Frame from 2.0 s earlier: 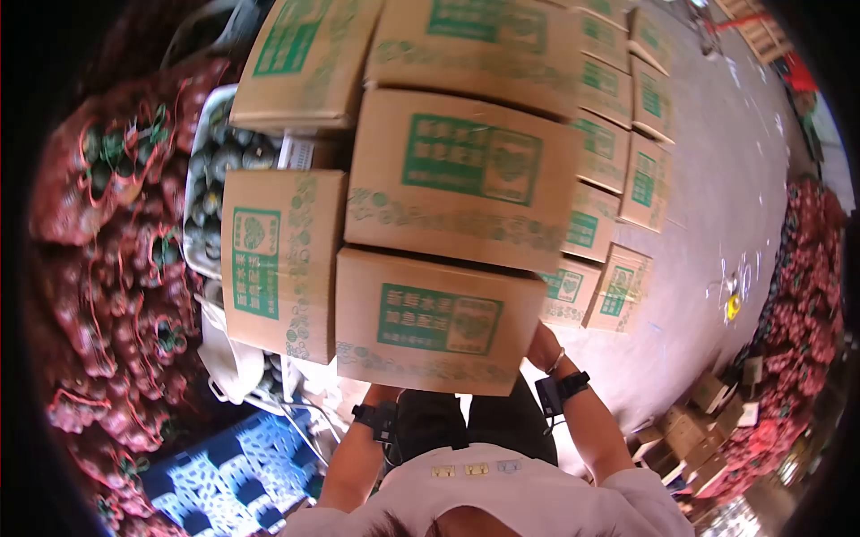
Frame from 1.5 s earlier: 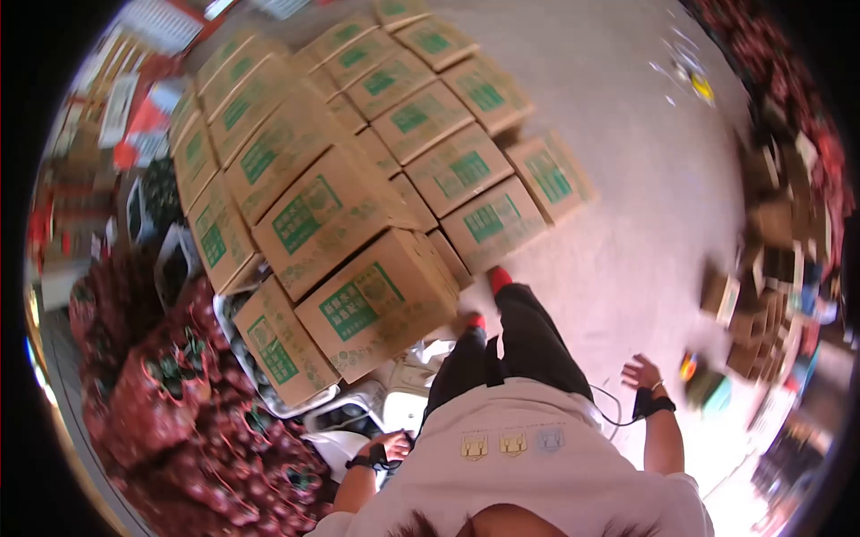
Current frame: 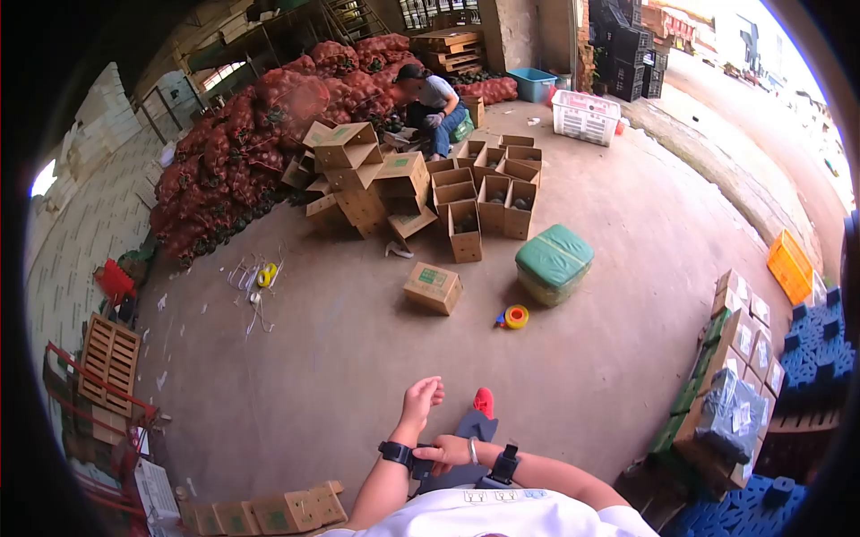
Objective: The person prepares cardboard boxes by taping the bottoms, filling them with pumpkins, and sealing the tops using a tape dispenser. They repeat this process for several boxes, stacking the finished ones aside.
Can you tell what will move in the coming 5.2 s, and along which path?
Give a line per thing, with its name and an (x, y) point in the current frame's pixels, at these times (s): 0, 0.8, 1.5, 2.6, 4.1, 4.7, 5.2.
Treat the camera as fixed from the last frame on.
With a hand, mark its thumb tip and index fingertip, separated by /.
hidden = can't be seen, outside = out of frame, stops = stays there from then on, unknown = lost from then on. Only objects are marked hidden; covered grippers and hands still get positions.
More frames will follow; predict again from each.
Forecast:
blue and orange tape dispenser: (513, 317) (513, 317) (513, 317) (513, 317) (510, 316) (512, 327) (473, 292)
sealed cardboard box with green print: (431, 287) (431, 287) (431, 287) (431, 287) (439, 284) (456, 284) (461, 276)
left hand: (432, 382)/(438, 381) (460, 288)/(457, 295) (495, 242)/(496, 248) (437, 239)/(440, 244) (503, 297)/(509, 305) (511, 308)/(513, 315) (479, 274)/(478, 278)
right hand: (414, 453)/(428, 466) (550, 263)/(543, 262) (553, 187)/(550, 194) (519, 197)/(525, 201) (419, 275)/(413, 266) (457, 293)/(451, 293) (454, 231)/(448, 219)

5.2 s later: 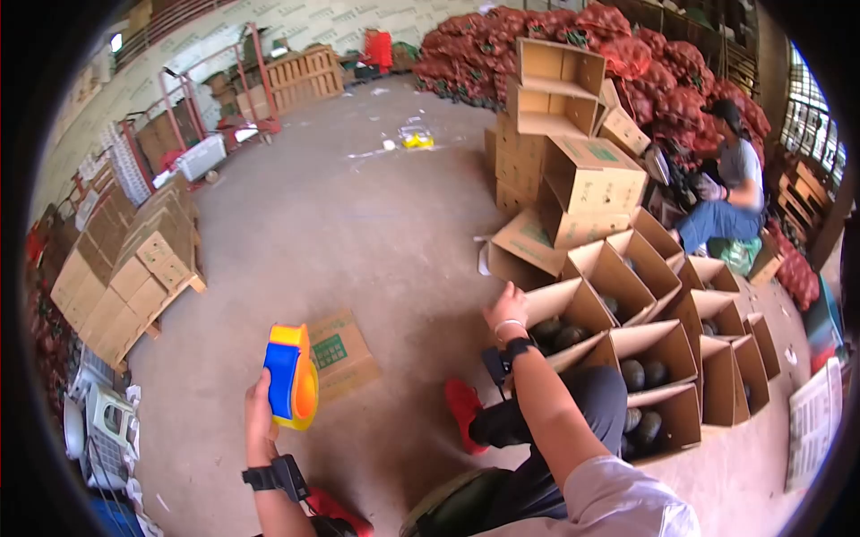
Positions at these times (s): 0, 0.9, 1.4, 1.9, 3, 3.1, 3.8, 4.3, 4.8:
blue and orange tape dispenser: (290, 376) (330, 367) (346, 335) (372, 358) (319, 346) (351, 350) (365, 365) (375, 373) (424, 366)
cardboard box of pumpkins: (562, 326) (463, 334) (451, 342) (452, 340) (459, 356) (453, 370) (456, 387) (447, 395) (449, 387)
left hand: (262, 368)/(280, 374) (295, 358)/(314, 352) (283, 342)/(329, 331) (317, 361)/(348, 342) (288, 327)/(308, 331) (323, 328)/(339, 340) (344, 345)/(352, 364) (359, 357)/(363, 378) (410, 350)/(408, 362)
right hand: (487, 308)/(513, 283) (455, 369)/(458, 364) (459, 359)/(457, 361) (461, 363)/(456, 363) (438, 404)/(444, 401) (439, 416)/(447, 412) (462, 388)/(441, 375) (490, 350)/(505, 340) (454, 418)/(468, 382)

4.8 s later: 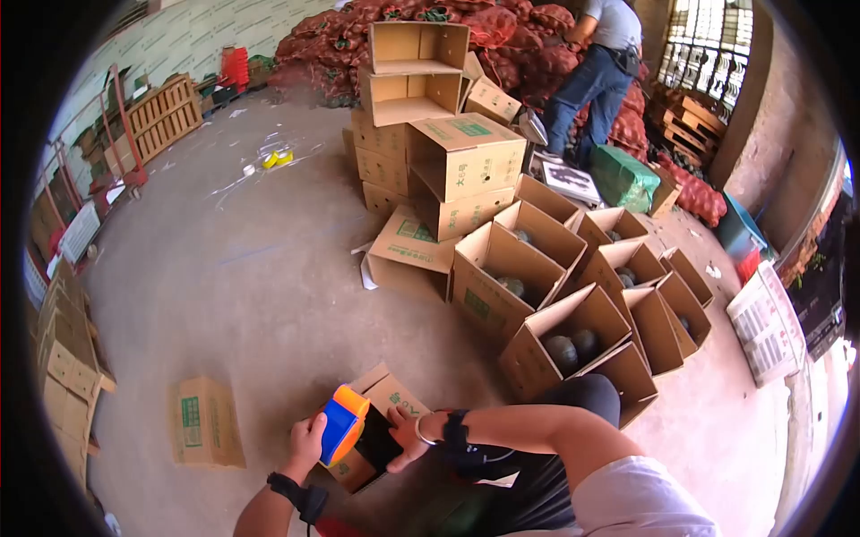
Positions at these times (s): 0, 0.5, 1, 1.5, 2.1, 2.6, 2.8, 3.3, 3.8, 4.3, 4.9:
blue and orange tape dispenser: (341, 424) (372, 470) (374, 473) (366, 438) (371, 442) (357, 441) (363, 440) (363, 436) (383, 424) (362, 436) (300, 480)
cardboard box of pumpkins: (376, 430) (364, 412) (366, 422) (374, 440) (389, 436) (382, 437) (382, 437) (382, 437) (384, 425) (373, 438) (359, 434)
left hand: (320, 416)/(324, 425) (360, 465)/(346, 465) (361, 472)/(350, 469) (349, 436)/(342, 447) (356, 433)/(345, 445) (342, 430)/(334, 439) (350, 430)/(342, 439) (356, 430)/(345, 435) (385, 406)/(369, 413) (369, 425)/(346, 434) (297, 479)/(290, 481)
right hand: (395, 469)/(393, 423) (371, 414)/(358, 403) (360, 390)/(359, 376) (375, 403)/(373, 386) (385, 429)/(379, 400) (390, 418)/(390, 410) (393, 398)/(374, 415) (395, 400)/(389, 403) (432, 398)/(441, 394) (405, 391)/(409, 397) (397, 388)/(408, 393)

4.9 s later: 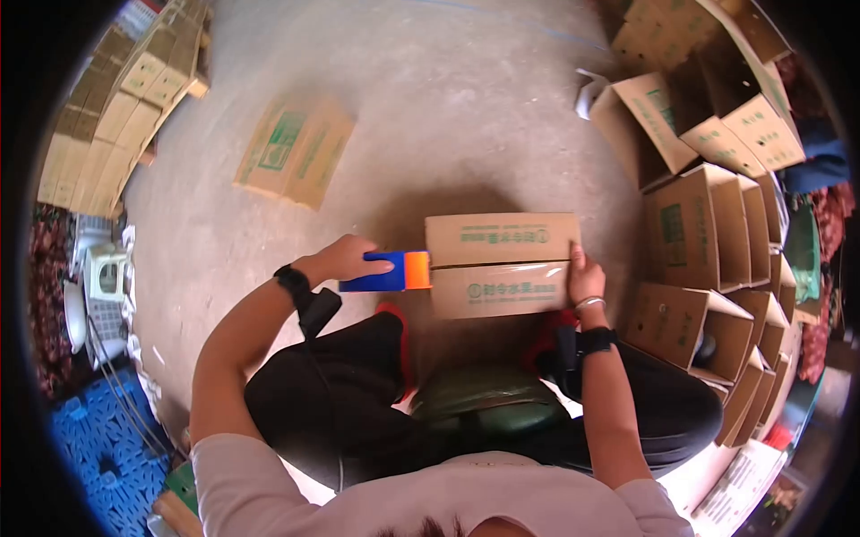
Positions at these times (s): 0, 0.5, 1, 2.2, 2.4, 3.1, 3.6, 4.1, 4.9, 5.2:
blue and orange tape dispenser: (387, 271) (387, 253) (389, 261) (481, 159) (563, 251) (371, 272) (398, 273) (397, 243) (385, 277) (396, 236)
cardboard box of pumpkins: (503, 264) (501, 262) (512, 265) (514, 268) (514, 274) (503, 266) (514, 267) (500, 268) (515, 226) (487, 220)
left hand: (386, 270)/(372, 263) (406, 246)/(376, 235) (397, 260)/(375, 250) (544, 144)/(455, 102) (634, 258)/(530, 186) (375, 265)/(365, 259) (395, 270)/(389, 264) (397, 208)/(398, 232) (375, 242)/(393, 247) (381, 211)/(397, 222)
right hand: (576, 245)/(573, 254) (579, 244)/(576, 273) (585, 248)/(577, 257) (589, 250)/(578, 260) (590, 259)/(578, 266) (579, 246)/(575, 252) (564, 265)/(549, 268) (551, 346)/(556, 347) (572, 241)/(578, 240) (450, 281)/(438, 241)

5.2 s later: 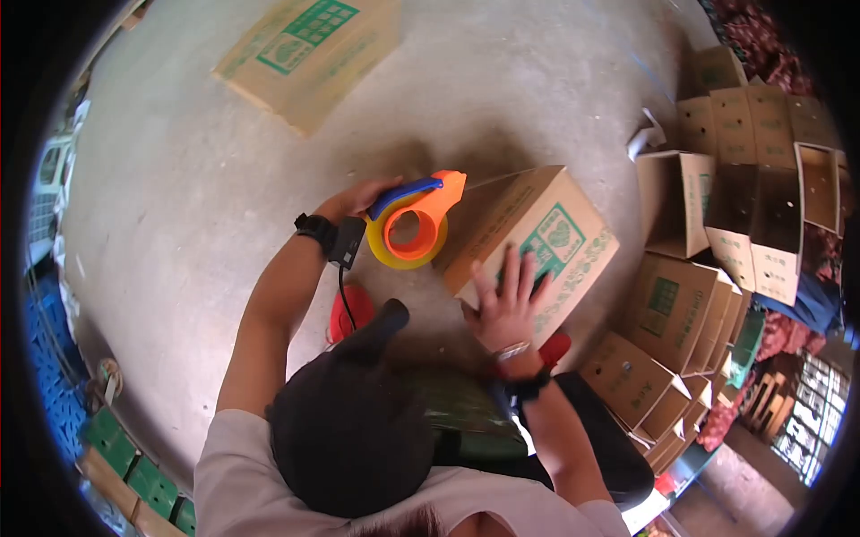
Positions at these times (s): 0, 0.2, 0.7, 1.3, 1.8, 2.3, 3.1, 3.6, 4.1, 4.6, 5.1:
blue and orange tape dispenser: (411, 220) (402, 291) (407, 287) (451, 314) (477, 317) (472, 274) (462, 231) (437, 247) (430, 317) (451, 332) (543, 351)
cardboard box of pumpkins: (531, 250) (536, 246) (534, 240) (541, 266) (541, 266) (541, 266) (546, 272) (550, 296) (580, 293) (592, 261) (596, 247)
left hand: (404, 182)/(417, 202) (389, 254)/(400, 264) (421, 254)/(406, 267) (466, 290)/(458, 277) (497, 301)/(480, 288) (484, 267)/(450, 254) (472, 186)/(476, 210) (430, 197)/(444, 218) (433, 276)/(443, 293) (455, 297)/(467, 316) (572, 318)/(566, 334)
right hand: (468, 306)/(477, 262) (464, 285)/(477, 239) (452, 255)/(472, 221) (539, 297)/(502, 294) (538, 318)/(515, 305) (589, 286)/(586, 293) (578, 323)/(559, 322) (560, 322)/(527, 259) (582, 374)/(601, 365) (590, 207)/(607, 190) (615, 189)/(632, 174)

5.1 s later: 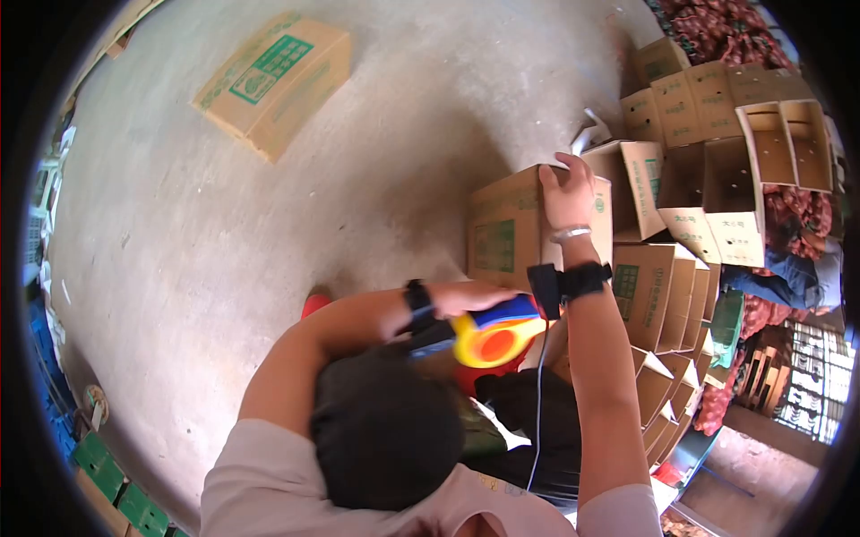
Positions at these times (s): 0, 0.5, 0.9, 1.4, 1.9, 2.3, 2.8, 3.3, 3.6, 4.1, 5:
blue and orange tape dispenser: (500, 330) (365, 204) (298, 200) (177, 218) (165, 145) (216, 207) (287, 177) (312, 200) (312, 193) (367, 215) (333, 224)
cardboard box of pumpkins: (537, 228) (464, 236) (422, 233) (232, 97) (231, 60) stops
left hand: (522, 293)/(520, 313) (419, 211)/(408, 215) (354, 220)/(341, 211) (193, 175)/(189, 169) (156, 128)/(162, 127) (229, 203)/(223, 194) (329, 206)/(330, 193) (344, 216)/(349, 205) (341, 214)/(344, 204) (368, 253)/(373, 250) (453, 297)/(448, 304)
right hand: (542, 169)/(557, 154) (530, 236)/(537, 216) (507, 247)/(498, 237) (328, 92)/(343, 54) (413, 246)/(414, 236) (295, 286)/(296, 277) (309, 297)/(307, 306) (316, 299)/(317, 307) (328, 314)/(322, 326) (526, 216)/(507, 205) (434, 207)/(437, 197)

